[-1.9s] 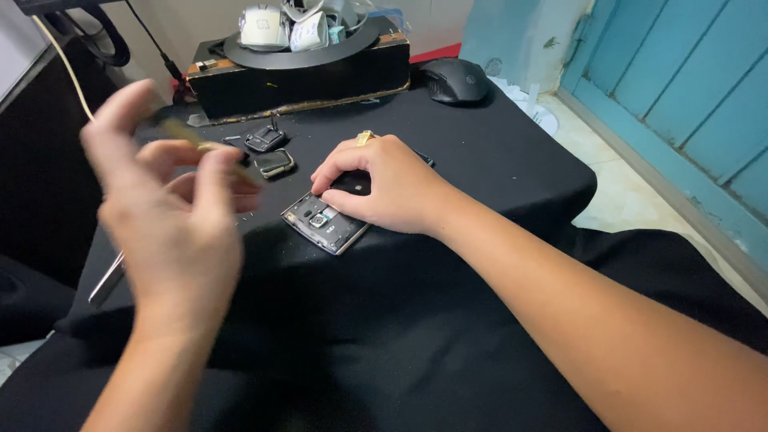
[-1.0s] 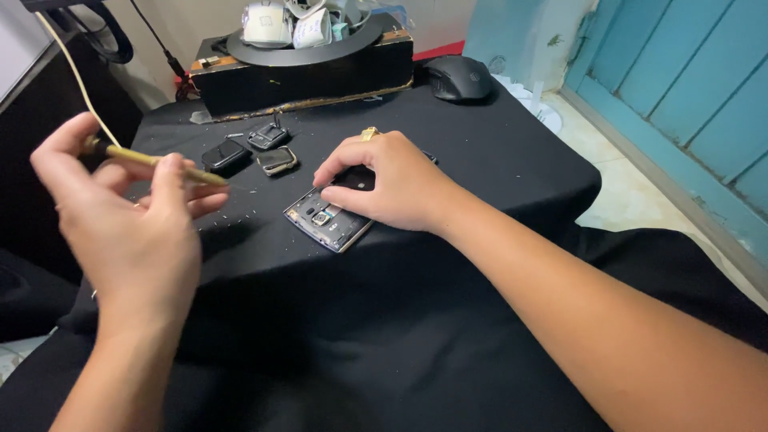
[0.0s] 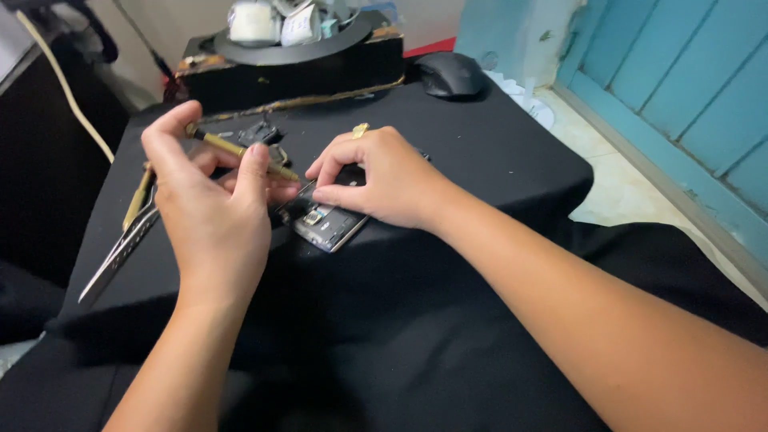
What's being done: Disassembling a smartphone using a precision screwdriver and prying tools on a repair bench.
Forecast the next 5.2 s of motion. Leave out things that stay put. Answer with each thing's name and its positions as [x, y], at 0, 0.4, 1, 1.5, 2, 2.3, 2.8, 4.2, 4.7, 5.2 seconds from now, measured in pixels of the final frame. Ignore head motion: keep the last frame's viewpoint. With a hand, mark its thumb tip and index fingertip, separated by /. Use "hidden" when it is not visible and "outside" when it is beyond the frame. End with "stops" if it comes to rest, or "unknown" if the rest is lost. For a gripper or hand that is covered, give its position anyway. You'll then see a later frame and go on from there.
gold precision screwdriver: [246, 154] [237, 151] [317, 150] [332, 150] [355, 149] [363, 148] [357, 145] [284, 133] [125, 175] [130, 179]
black smartphone with back cover removed: [352, 202] [352, 198] [357, 194] [363, 193] [364, 204] [368, 203] [367, 202] [356, 199] [344, 188] [345, 181]
left hand: [258, 146]/[205, 112] [247, 142]/[189, 103] [322, 147]/[280, 87] [334, 154]/[305, 86] [355, 150]/[369, 82] [352, 153]/[375, 82] [348, 155]/[367, 80] [286, 137]/[249, 57] [133, 166]/[55, 136] [133, 171]/[66, 141]
right hand: [316, 194]/[324, 199] [328, 183]/[313, 181] [378, 156]/[321, 148] [374, 151]/[322, 151] [354, 163]/[307, 154] [354, 158]/[316, 166] [347, 157]/[315, 165] [375, 158]/[331, 165] [313, 196]/[303, 184] [304, 236]/[300, 184]

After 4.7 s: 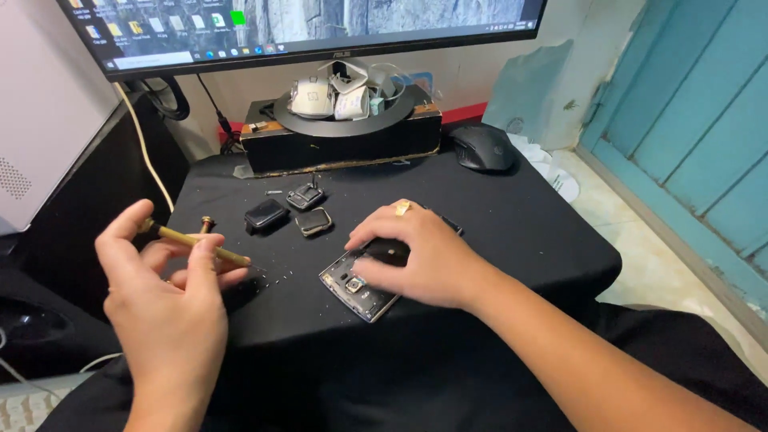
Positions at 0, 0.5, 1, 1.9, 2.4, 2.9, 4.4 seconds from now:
gold precision screwdriver: [202, 245] [203, 246] [305, 217] [314, 222] [314, 221] [320, 221] [313, 223]
left hand: [209, 238]/[152, 212] [206, 240]/[157, 213] [299, 218]/[265, 181] [310, 219]/[279, 180] [311, 220]/[281, 181] [322, 218]/[289, 180] [320, 215]/[287, 183]
right hand: [359, 269]/[348, 254] [348, 306]/[344, 253] [383, 244]/[358, 240] [362, 251]/[372, 253] stops

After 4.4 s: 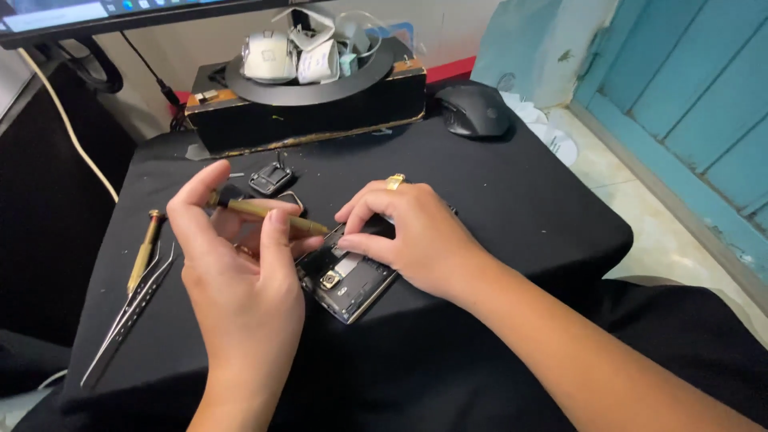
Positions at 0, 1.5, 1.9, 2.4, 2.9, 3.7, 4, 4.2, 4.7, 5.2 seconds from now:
gold precision screwdriver: [274, 216] [322, 189] [332, 185] [333, 185] [337, 186] [91, 282] [92, 276] [126, 254] [273, 215] [276, 214]
left hand: [283, 207]/[236, 167] [322, 191]/[320, 126] [317, 172]/[344, 124] [321, 183]/[344, 126] [333, 196]/[356, 129] [97, 273]/[12, 242] [100, 266]/[15, 236] [122, 246]/[47, 218] [268, 202]/[222, 177] [274, 203]/[228, 178]
right hand: [342, 242]/[355, 243] [363, 234]/[348, 240] [364, 236]/[348, 240] [364, 235]/[351, 241] [364, 235]/[351, 241] [367, 228]/[351, 242] [373, 214]/[352, 224] [372, 211]/[352, 214] [343, 245]/[350, 240] [346, 243]/[360, 246]

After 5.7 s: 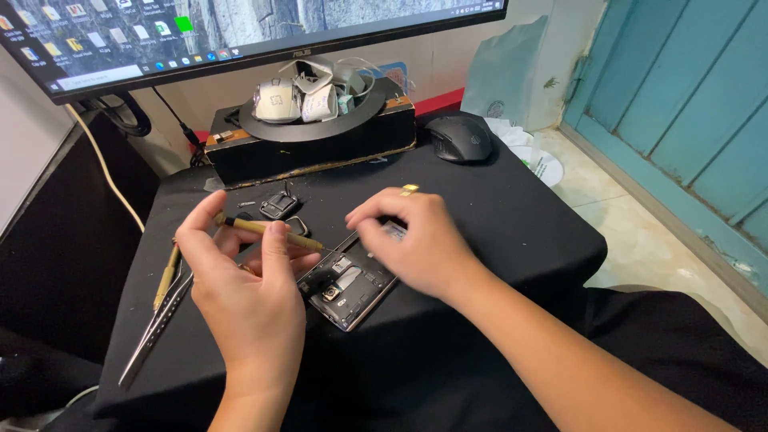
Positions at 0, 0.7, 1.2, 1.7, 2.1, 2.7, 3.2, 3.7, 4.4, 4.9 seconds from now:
gold precision screwdriver: [275, 234] [321, 232] [353, 230] [355, 228] [354, 230] [358, 233] [324, 230] [147, 284] [151, 278] [293, 231]
left hand: [276, 224]/[229, 200] [326, 228]/[293, 186] [349, 227]/[351, 180] [345, 210]/[362, 179] [356, 210]/[365, 185] [362, 213]/[372, 187] [296, 198]/[296, 173] [111, 267]/[79, 258] [114, 261]/[80, 251] [261, 217]/[242, 205]
right hand: [367, 226]/[353, 231] [394, 241]/[362, 267] [384, 244]/[365, 270] [388, 247]/[366, 269] [385, 247]/[366, 270] [386, 246]/[367, 270] [391, 245]/[364, 268] [383, 242]/[359, 249] [374, 240]/[357, 245] [346, 273]/[346, 259]

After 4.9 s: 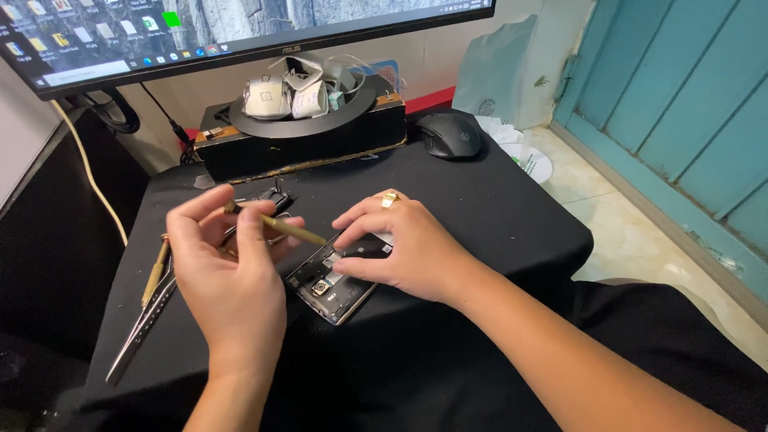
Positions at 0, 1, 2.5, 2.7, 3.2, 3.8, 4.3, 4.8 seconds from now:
gold precision screwdriver: [282, 226] [286, 231] [239, 243] [239, 243] [231, 246] [237, 248] [245, 249] [283, 250]
black smartphone with back cover removed: [358, 260] [356, 258] [357, 258] [355, 260] [354, 266] [397, 256] [368, 267] [368, 262]
left hand: [249, 211]/[230, 199] [255, 216]/[238, 203] [201, 223]/[181, 220] [201, 224]/[182, 221] [190, 230]/[173, 228] [195, 231]/[176, 227] [206, 228]/[185, 223] [258, 215]/[239, 206]
right hand: [335, 267]/[336, 253] [340, 262]/[349, 264] [386, 218]/[362, 216] [374, 224]/[362, 217] [378, 291]/[372, 219] [405, 304]/[433, 247] [369, 243]/[357, 210] [376, 230]/[362, 212]

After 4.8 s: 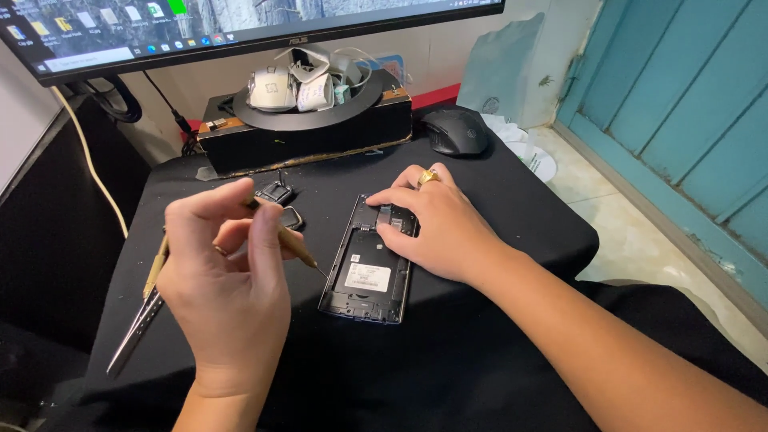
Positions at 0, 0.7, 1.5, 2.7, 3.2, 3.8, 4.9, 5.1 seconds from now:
gold precision screwdriver: [290, 242] [313, 245] [319, 239] [156, 259] [186, 250] [233, 235] [240, 238] [239, 240]
left hand: [266, 207]/[246, 197] [302, 218]/[294, 198] [307, 211]/[314, 199] [179, 261]/[97, 233] [211, 256]/[140, 227] [243, 233]/[181, 213] [249, 240]/[197, 214] [249, 239]/[198, 215]
right hand: [381, 226]/[367, 206] [381, 225]/[367, 207] [379, 226]/[366, 206] [388, 217]/[384, 200] [390, 217]/[392, 195] stops

